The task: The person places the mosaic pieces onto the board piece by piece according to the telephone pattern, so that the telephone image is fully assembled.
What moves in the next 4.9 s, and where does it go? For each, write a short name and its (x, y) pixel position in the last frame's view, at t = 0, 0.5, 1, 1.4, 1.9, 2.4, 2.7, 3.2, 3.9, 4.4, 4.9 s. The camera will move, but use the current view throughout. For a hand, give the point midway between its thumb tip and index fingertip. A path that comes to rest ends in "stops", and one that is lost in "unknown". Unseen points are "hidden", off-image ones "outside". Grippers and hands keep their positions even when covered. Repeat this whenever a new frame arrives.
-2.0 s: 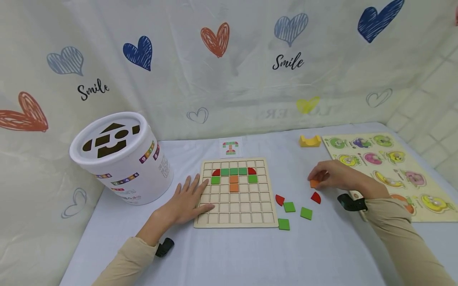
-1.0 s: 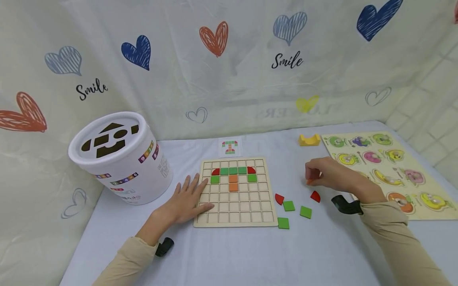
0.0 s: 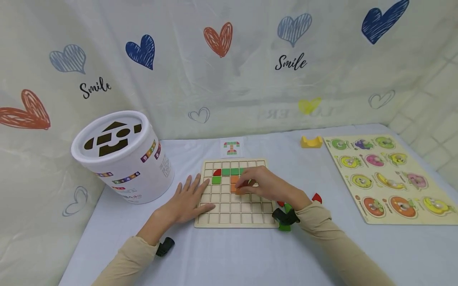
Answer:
right hand: (244, 193) (240, 196) (239, 198) (238, 199) (239, 199) (246, 196) (267, 195) (281, 202) stops

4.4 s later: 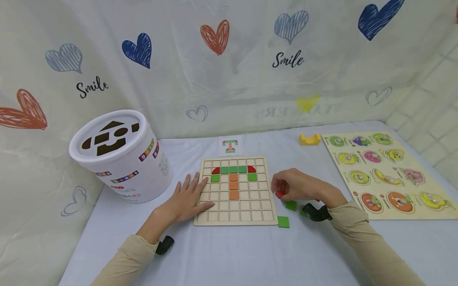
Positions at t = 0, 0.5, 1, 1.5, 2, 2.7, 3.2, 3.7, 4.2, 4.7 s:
red quarter-circle tile: (280, 195) (277, 193) (253, 190) (224, 195) stops
right hand: (285, 198) (283, 198) (259, 195) (229, 196) (229, 197) (229, 197) (228, 199) (259, 193) (308, 196) (319, 199)

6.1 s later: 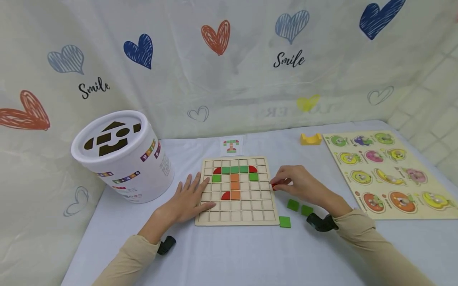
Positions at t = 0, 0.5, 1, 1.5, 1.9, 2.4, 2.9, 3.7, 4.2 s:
red quarter-circle tile: (274, 186) (247, 193) (244, 195) stops
right hand: (279, 189) (253, 193) (249, 195) (249, 195) (248, 195) (247, 195) (248, 195) (263, 196) (294, 209)

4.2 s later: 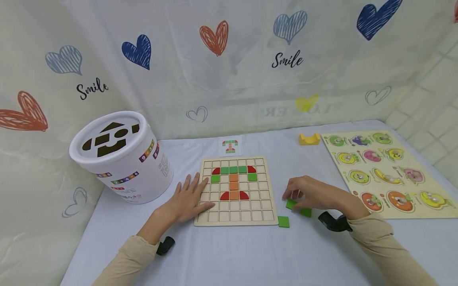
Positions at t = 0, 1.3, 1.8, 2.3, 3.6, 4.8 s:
green square tile: (291, 204) (286, 205) (250, 195) (225, 205) stops
right hand: (293, 209) (292, 208) (256, 197) (230, 203) (229, 207) (285, 228)

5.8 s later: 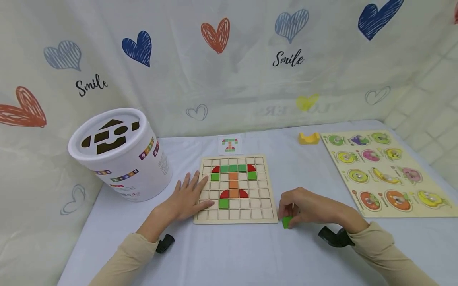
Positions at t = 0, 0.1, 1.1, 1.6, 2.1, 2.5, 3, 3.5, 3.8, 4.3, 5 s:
green square tile: (287, 222) (287, 221) (241, 204) (234, 203) stops
right hand: (290, 226) (290, 226) (246, 205) (238, 202) (238, 204) (238, 205) (240, 207) (271, 205) (290, 208) (308, 212) (310, 213)

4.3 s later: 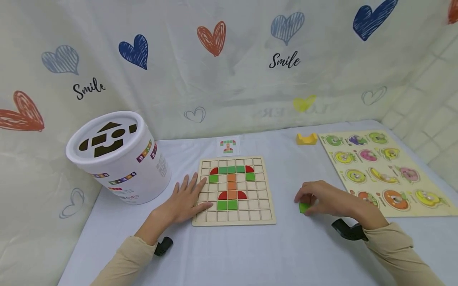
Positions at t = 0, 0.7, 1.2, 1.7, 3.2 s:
green square tile: (304, 208) (305, 209) (277, 206) (248, 205) (242, 205)
right hand: (306, 213) (308, 213) (284, 208) (253, 204) (247, 206)

